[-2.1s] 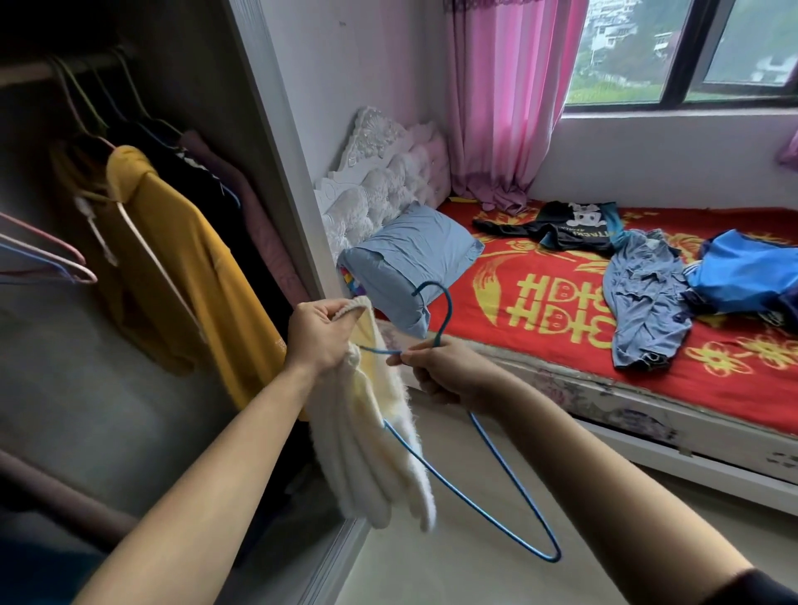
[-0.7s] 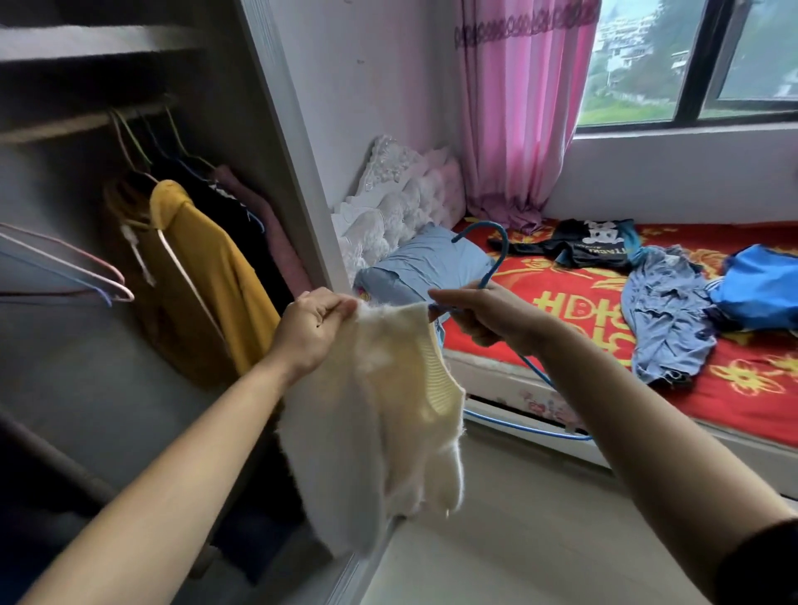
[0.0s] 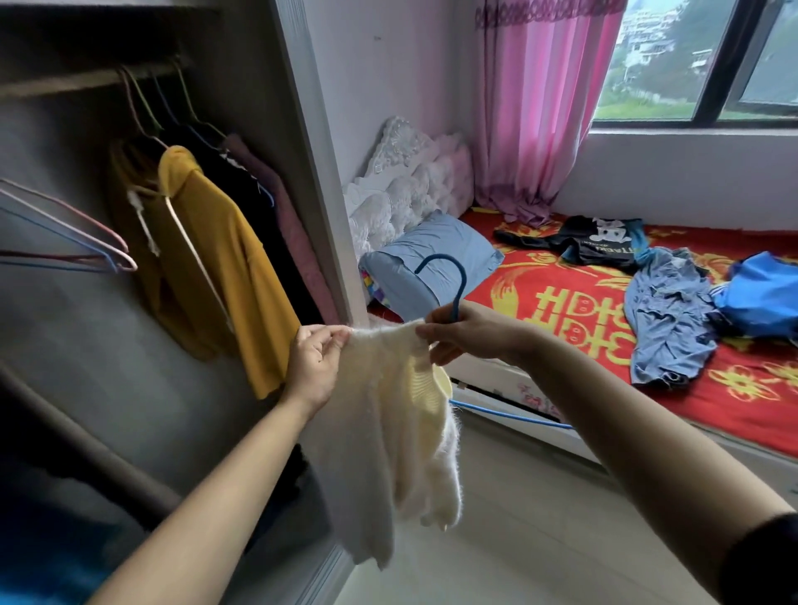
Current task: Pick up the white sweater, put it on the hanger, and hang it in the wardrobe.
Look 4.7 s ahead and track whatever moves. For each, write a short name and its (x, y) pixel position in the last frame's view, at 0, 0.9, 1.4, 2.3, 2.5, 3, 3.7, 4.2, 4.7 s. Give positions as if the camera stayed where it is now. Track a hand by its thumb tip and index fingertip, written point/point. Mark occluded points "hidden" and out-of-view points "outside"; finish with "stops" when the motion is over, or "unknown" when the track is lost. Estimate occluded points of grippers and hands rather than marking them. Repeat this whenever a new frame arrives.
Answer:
white fluffy sweater: (380, 430) (392, 378) (372, 391) (397, 414) (412, 423) (411, 431) (365, 407) (388, 409) (386, 414)
blue wire hanger: (439, 364) (487, 339) (479, 331) (452, 340) (454, 345) (439, 355) (413, 321) (365, 331) (366, 337)
left hand: (342, 334)/(348, 330) (343, 238)/(342, 242) (383, 275)/(369, 243) (414, 319)/(399, 306) (422, 320)/(423, 318) (410, 305)/(408, 314) (376, 255)/(370, 279) (314, 267)/(316, 300) (322, 274)/(323, 303)
right hand: (419, 327)/(417, 343) (474, 294)/(486, 319) (465, 274)/(476, 305) (450, 283)/(454, 311) (453, 286)/(453, 316) (462, 311)/(479, 323) (433, 428)/(441, 420) (501, 382)/(524, 345) (508, 374)/(504, 368)

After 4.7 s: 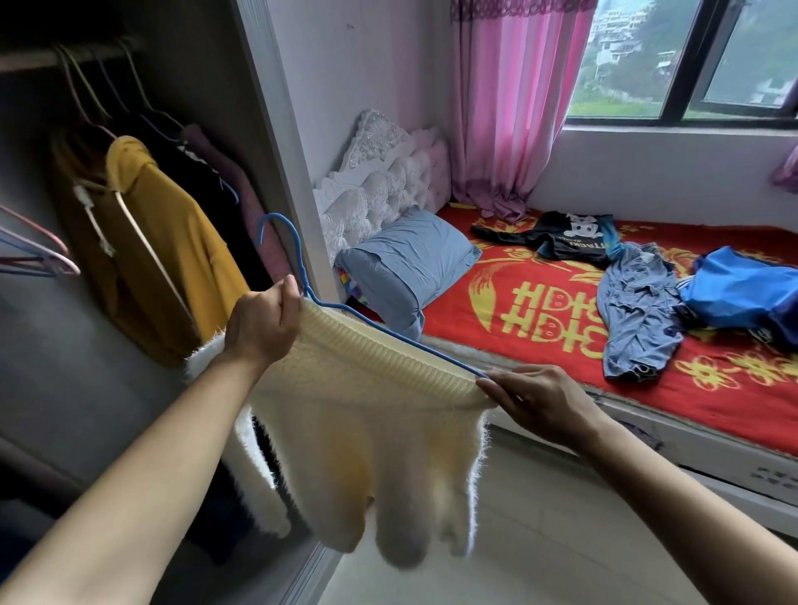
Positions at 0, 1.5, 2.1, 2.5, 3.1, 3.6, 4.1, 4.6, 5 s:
white fluffy sweater: (359, 424) (373, 433) (377, 448) (374, 450) (404, 442) (397, 434) (395, 433) (402, 441) (380, 450)
blue wire hanger: (337, 343) (345, 349) (340, 361) (335, 388) (369, 370) (400, 374) (412, 369) (390, 349) (391, 356)
left hand: (288, 277)/(290, 307) (298, 284)/(286, 322) (353, 295)/(313, 336) (346, 344)/(316, 362) (387, 350)/(377, 349) (359, 305)/(361, 300) (316, 308)/(318, 310) (326, 342)/(333, 347) (336, 287)/(354, 312)
right hand: (485, 378)/(480, 372) (468, 351)/(507, 370) (446, 342)/(492, 371) (482, 362)/(521, 378) (428, 350)/(435, 348) (434, 358)/(440, 360) (411, 315)/(419, 345) (369, 277)/(380, 308) (385, 284)/(395, 318)

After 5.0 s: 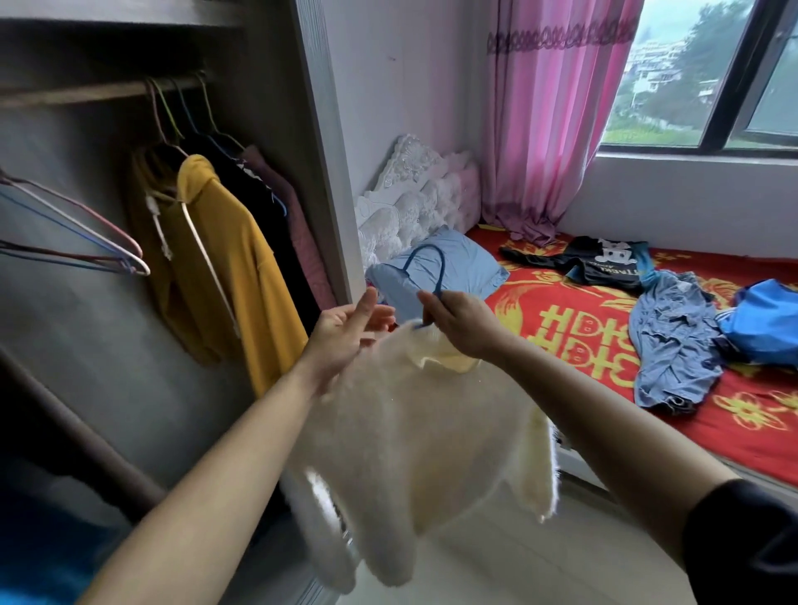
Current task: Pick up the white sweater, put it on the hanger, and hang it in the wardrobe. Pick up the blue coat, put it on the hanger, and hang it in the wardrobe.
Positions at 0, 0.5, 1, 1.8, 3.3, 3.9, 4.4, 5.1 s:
white fluffy sweater: (411, 443) (371, 429) (276, 406) (204, 368) (182, 277) (189, 267) (189, 267) hidden
blue wire hanger: (426, 355) (372, 322) (218, 301) (142, 277) (115, 166) (137, 158) hidden hidden
left hand: (376, 293)/(390, 318) (318, 323)/(317, 340) (205, 310)/(204, 332) (107, 253)/(104, 201) (68, 284)/(90, 267) (288, 305)/(284, 282) (622, 356)/(604, 326) (749, 310)/(738, 289)
right hand: (420, 294)/(427, 326) (359, 251)/(372, 278) (238, 236)/(260, 268) (234, 270)/(249, 288) (212, 223)/(216, 197) (374, 293)/(388, 266) (694, 384)/(721, 349) outside

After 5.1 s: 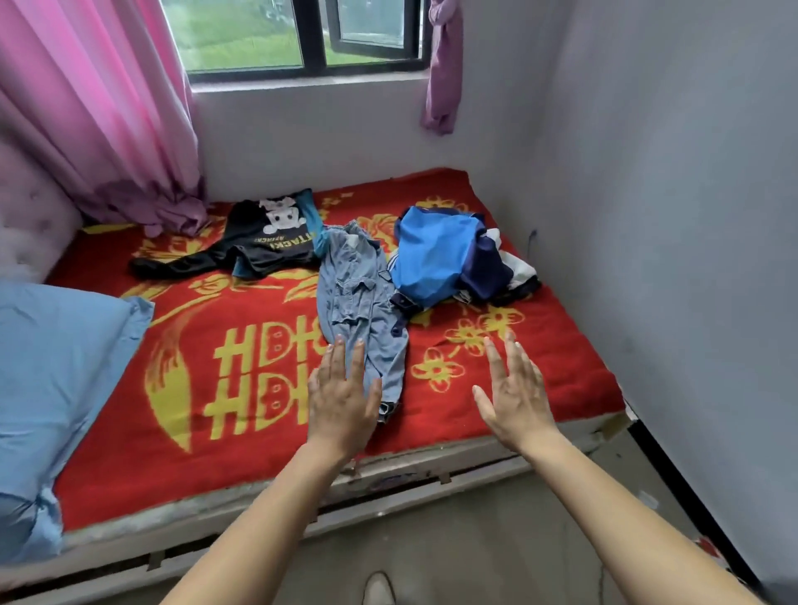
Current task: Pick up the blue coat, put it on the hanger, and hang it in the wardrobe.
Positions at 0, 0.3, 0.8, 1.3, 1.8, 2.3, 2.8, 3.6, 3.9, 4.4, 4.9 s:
blue and navy striped jacket: (446, 256) (446, 256) (446, 256) (446, 256) (447, 274) (458, 309) (459, 285) (441, 330) (441, 339) (436, 324) (419, 307)
left hand: (377, 379)/(357, 342) (400, 304)/(387, 279) (423, 299)/(406, 285) (411, 329)/(399, 319) (408, 345)/(401, 333) (422, 346)/(412, 322) (425, 295)/(419, 303) (425, 340)/(419, 327) (475, 337)/(453, 345) (437, 355)/(437, 357) (394, 329)/(390, 343)
right hand: (475, 387)/(494, 336) (476, 326)/(493, 286) (486, 303)/(489, 286) (453, 318)/(454, 298) (443, 312)/(442, 317) (481, 399)/(475, 401) (479, 345)/(484, 359) (485, 373)/(477, 369) (486, 402)/(477, 395) (498, 345)/(501, 326) (427, 297)/(416, 290)

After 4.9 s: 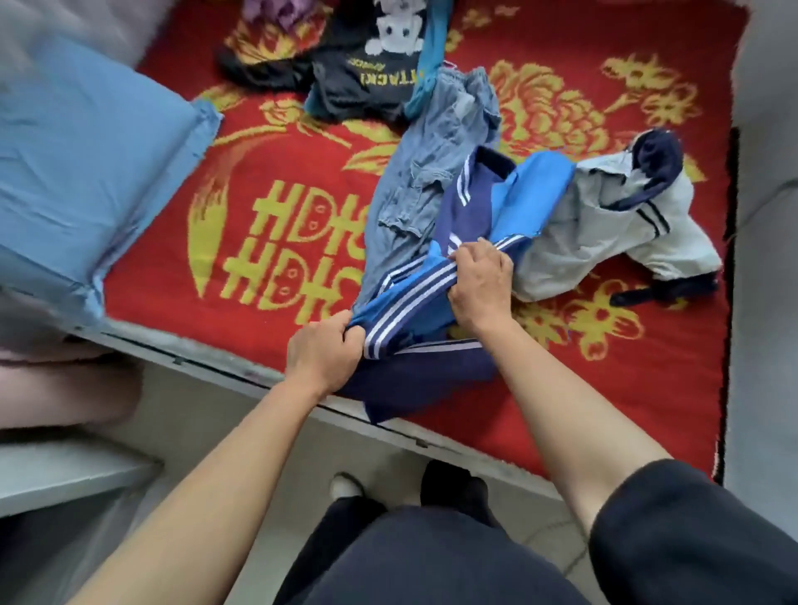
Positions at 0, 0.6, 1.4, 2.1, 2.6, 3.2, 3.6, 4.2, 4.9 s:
blue and navy striped jacket: (443, 287) outside hidden hidden hidden hidden hidden hidden outside
left hand: (353, 328)/(344, 340) outside unknown
right hand: (458, 281)/(452, 258) outside outside unknown

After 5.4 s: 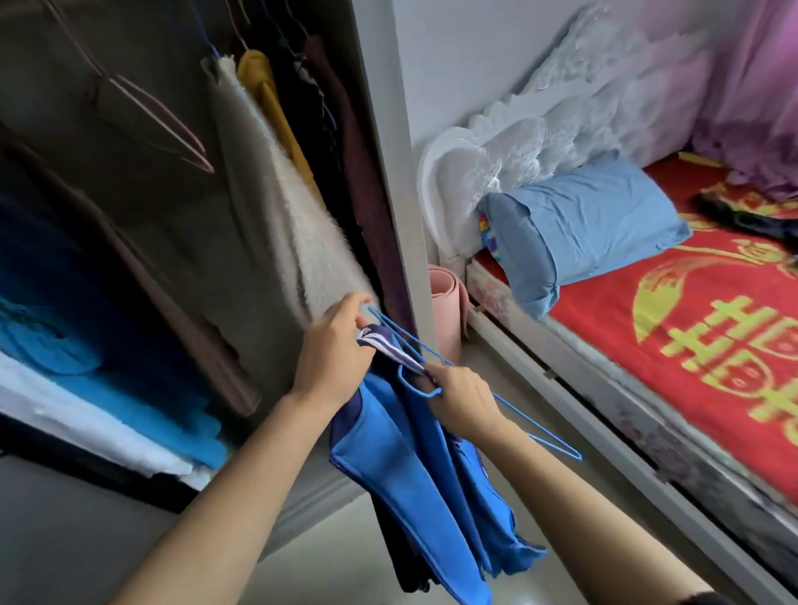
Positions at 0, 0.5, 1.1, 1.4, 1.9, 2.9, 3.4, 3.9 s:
blue and navy striped jacket: (424, 468) (424, 467) (376, 395) (347, 411) (351, 389) (364, 351) (365, 357) (345, 355)
blue wire hanger: (461, 387) (524, 377) (491, 311) (496, 379) (448, 370) (423, 295) (438, 280) (432, 232)
left hand: (359, 341)/(368, 301) (360, 393)/(351, 400) (341, 308)/(316, 329) (347, 268)/(341, 266) (338, 243)/(326, 250) (375, 238)/(377, 261) (378, 239)/(373, 244) (337, 184)/(332, 188)
right hand: (417, 380)/(423, 381) (463, 362)/(470, 368) (477, 331)/(475, 328) (466, 321)/(464, 315) (420, 329)/(401, 336) (403, 224)/(407, 247) (439, 233)/(455, 245) (435, 357)/(437, 327)

